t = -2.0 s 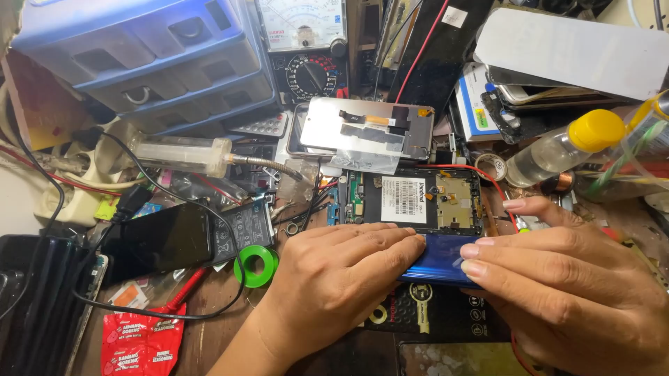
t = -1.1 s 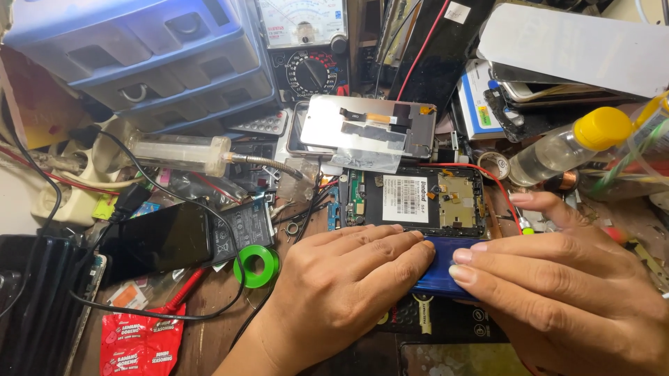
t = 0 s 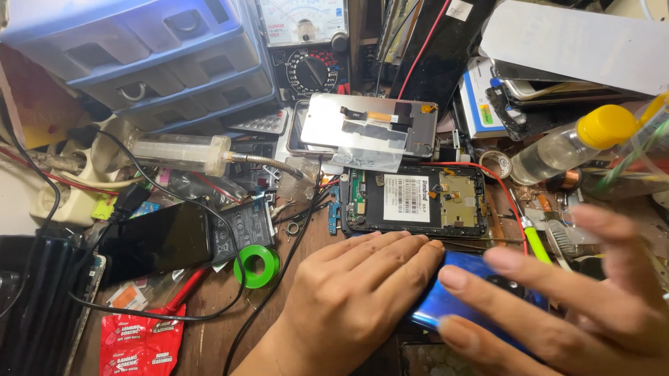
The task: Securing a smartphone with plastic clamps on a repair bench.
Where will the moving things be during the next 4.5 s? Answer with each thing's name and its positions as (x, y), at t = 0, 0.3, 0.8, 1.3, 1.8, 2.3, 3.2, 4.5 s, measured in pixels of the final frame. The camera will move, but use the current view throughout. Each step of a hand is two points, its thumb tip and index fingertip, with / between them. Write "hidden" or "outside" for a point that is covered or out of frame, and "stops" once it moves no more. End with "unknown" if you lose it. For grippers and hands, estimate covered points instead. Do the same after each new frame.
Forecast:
blue smartphone: (450, 292) (329, 217) (359, 259) (375, 307) (302, 229) (287, 224) (351, 278) (388, 313)
grey plastic clamp: (447, 146) (447, 146) (447, 146) (447, 146) (447, 146) (447, 146) (460, 154) (479, 278)
left hand: (423, 272)/(439, 247) (388, 225)/(399, 217) (417, 284)/(433, 250) (404, 304)/(438, 296) (328, 236)/(325, 208) (312, 217)/(317, 186) (353, 299)/(400, 271) (412, 300)/(448, 281)
right hand: (479, 326)/(448, 316) (458, 290)/(491, 216) (434, 284)/(427, 266) (462, 296)/(445, 266) (506, 281)/(505, 226) (525, 189)/(489, 177) (470, 174)/(498, 165) (472, 318)/(485, 274)

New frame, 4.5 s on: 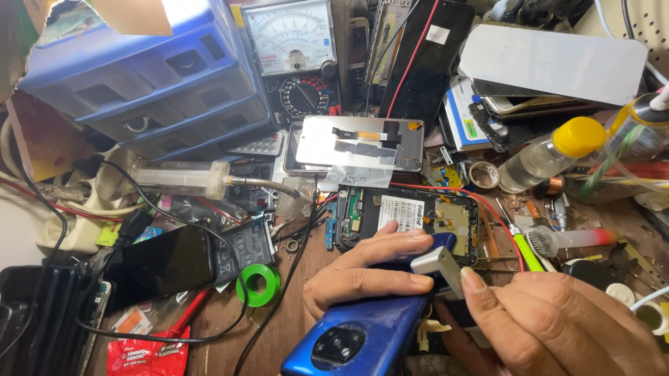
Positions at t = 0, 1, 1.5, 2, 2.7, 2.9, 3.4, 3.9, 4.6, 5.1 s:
blue smartphone: (371, 319) (377, 307) (381, 305) (382, 305) (369, 307) (369, 308) (368, 308) (370, 306) (365, 307) (375, 310)
grey plastic clamp: (445, 280) (436, 289) (436, 296) (430, 312) (429, 297) (430, 296) (434, 294) (434, 291) (442, 310) (452, 322)
left hand: (391, 304)/(426, 286) (383, 318)/(421, 291) (393, 322)/(420, 298) (379, 327)/(412, 310) (381, 314)/(415, 295) (381, 318)/(418, 300) (376, 317)/(418, 297) (389, 311)/(421, 298) (381, 319)/(402, 307) (377, 315)/(414, 320)
right hand: (455, 321)/(464, 278) (447, 337)/(437, 315) (429, 351)/(457, 353) (411, 366)/(429, 335) (440, 341)/(439, 341) (437, 345)/(429, 311) (431, 345)/(440, 321) (445, 332)/(435, 325) (461, 294)/(486, 237) (472, 273)/(470, 273)

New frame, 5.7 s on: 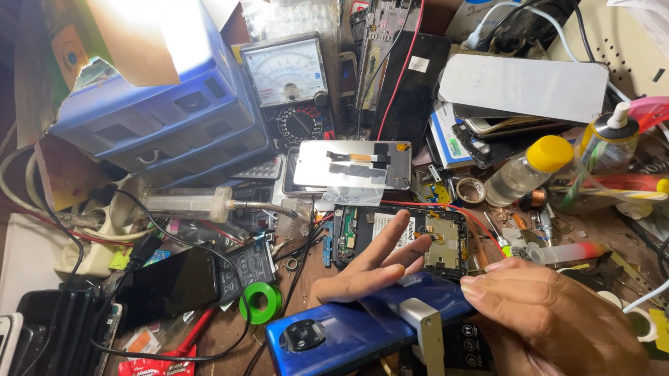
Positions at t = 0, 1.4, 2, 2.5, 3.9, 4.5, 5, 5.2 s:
blue smartphone: (371, 319) (371, 322) (410, 311) (435, 286) (422, 309) (414, 316) (331, 231) (337, 231)
grey plastic clamp: (426, 332) (417, 270) (418, 264) (409, 276) (407, 284) (376, 288) (351, 291) (354, 288)
left hand: (371, 306)/(403, 277) (392, 299)/(429, 282) (380, 298)/(396, 253) (350, 283)/(345, 220) (421, 349)/(418, 298) (431, 338)/(430, 308) (306, 245)/(301, 229) (314, 241)/(310, 227)
right hand: (475, 312)/(470, 289) (402, 367)/(387, 341) (468, 359)/(446, 325) (496, 302)/(513, 284) (476, 334)/(452, 303) (470, 337)/(464, 282) (443, 190)/(429, 175) (431, 188)/(431, 185)

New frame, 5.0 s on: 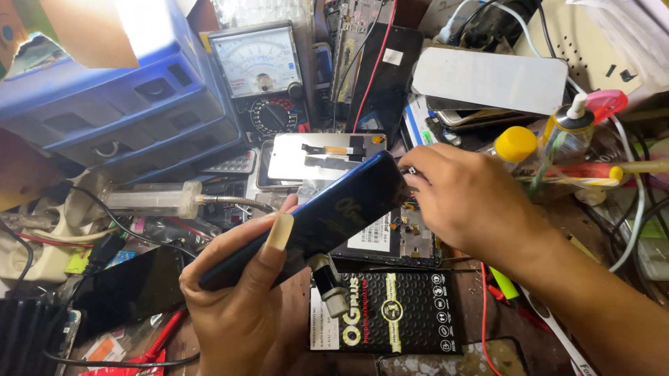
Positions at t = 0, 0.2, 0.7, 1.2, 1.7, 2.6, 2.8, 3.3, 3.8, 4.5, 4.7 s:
blue smartphone: (308, 225) (314, 224) (313, 220) (314, 217) (317, 219) (332, 229) (339, 237) (383, 269) (393, 273) stops
grey plastic clamp: (329, 284) (332, 281) (331, 279) (332, 278) (334, 280) (346, 282) (350, 286) hidden hidden hidden hidden
grey plastic clamp: hidden hidden hidden hidden hidden (425, 191) (443, 196) (556, 235) (503, 275) (451, 299) (449, 296)
left hand: (283, 239)/(277, 223) (291, 235)/(286, 221) (287, 232)/(282, 217) (285, 234)/(280, 215) (292, 232)/(287, 213) (329, 246)/(316, 224) (348, 257)/(331, 233) (389, 312)/(389, 282) (395, 316)/(398, 287) (401, 324)/(391, 273) (395, 321)/(393, 276)
right hand: (418, 183)/(405, 168) (407, 182)/(407, 179) (390, 186)/(392, 176) (393, 180)/(412, 183) (391, 189)/(397, 176) (415, 195)/(441, 190) (427, 199)/(450, 179) (571, 234)/(534, 215) (519, 292)/(488, 249) (454, 331)/(476, 299) (487, 362)/(463, 299)

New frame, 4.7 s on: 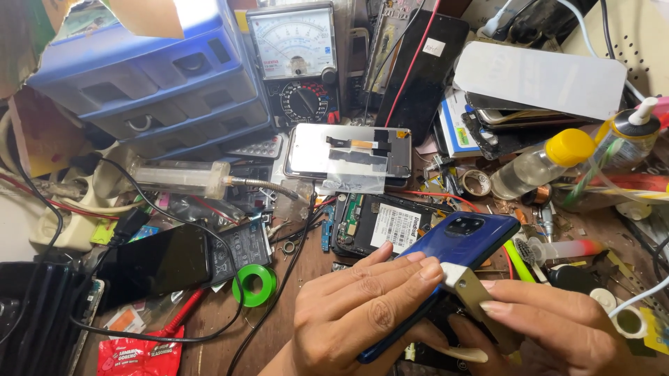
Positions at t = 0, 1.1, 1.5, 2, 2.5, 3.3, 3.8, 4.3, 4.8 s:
blue smartphone: (434, 272) (421, 269) (419, 270) (421, 273) (426, 274) (429, 282) (427, 280) stops
grey plastic clamp: (477, 301) (448, 282) (451, 290) (451, 297) (454, 299) (456, 310) (457, 308) (450, 304) (450, 304)
left hand: (431, 323)/(432, 276) (421, 309)/(422, 264) (428, 311)/(425, 269) (436, 321)/(424, 270) (442, 326)/(425, 272) (433, 334)/(432, 286) (434, 330)/(429, 282) stops
right hand: (514, 372)/(493, 305) (467, 317)/(462, 273) (468, 341)/(461, 271) (454, 354)/(472, 317) (462, 349)/(482, 294) (478, 316)/(430, 306) (489, 361)/(485, 308) (473, 324)/(461, 304) (464, 354)/(460, 333)

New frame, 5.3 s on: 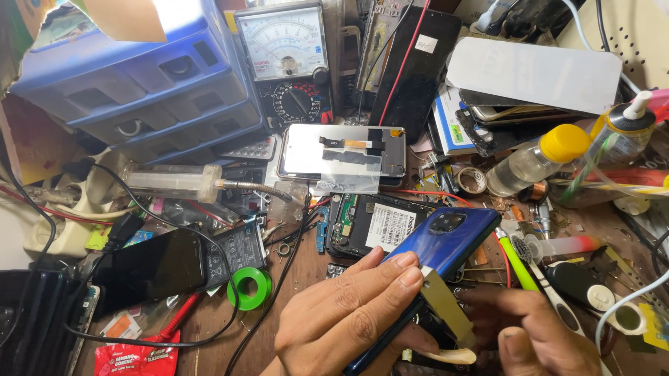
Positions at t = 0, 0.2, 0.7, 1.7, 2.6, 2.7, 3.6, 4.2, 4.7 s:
blue smartphone: (416, 278) (414, 276) (423, 285) (438, 254) (442, 252) (442, 253) (451, 271) (423, 282) (411, 285)
grey plastic clamp: hidden hidden hidden (404, 221) (407, 218) (406, 219) (427, 219) (420, 230) (414, 235)
grey plastic clamp: (444, 305) (442, 303) (449, 313) (430, 289) (428, 278) (421, 279) (411, 288) hidden hidden
left hand: (428, 332)/(415, 279) (427, 326)/(408, 273) (426, 341)/(423, 288) (395, 277)/(367, 218) (368, 258)/(361, 236) (363, 253)/(357, 235) (407, 341)/(383, 233) (435, 332)/(464, 308) (433, 321)/(446, 311)
right hand: (503, 339)/(471, 302) outside/(467, 321) (509, 341)/(479, 306) (531, 287)/(533, 259) (535, 263)/(544, 259) (531, 273)/(541, 260) (517, 322)/(556, 283) (512, 374)/(541, 294) (542, 335)/(507, 314)

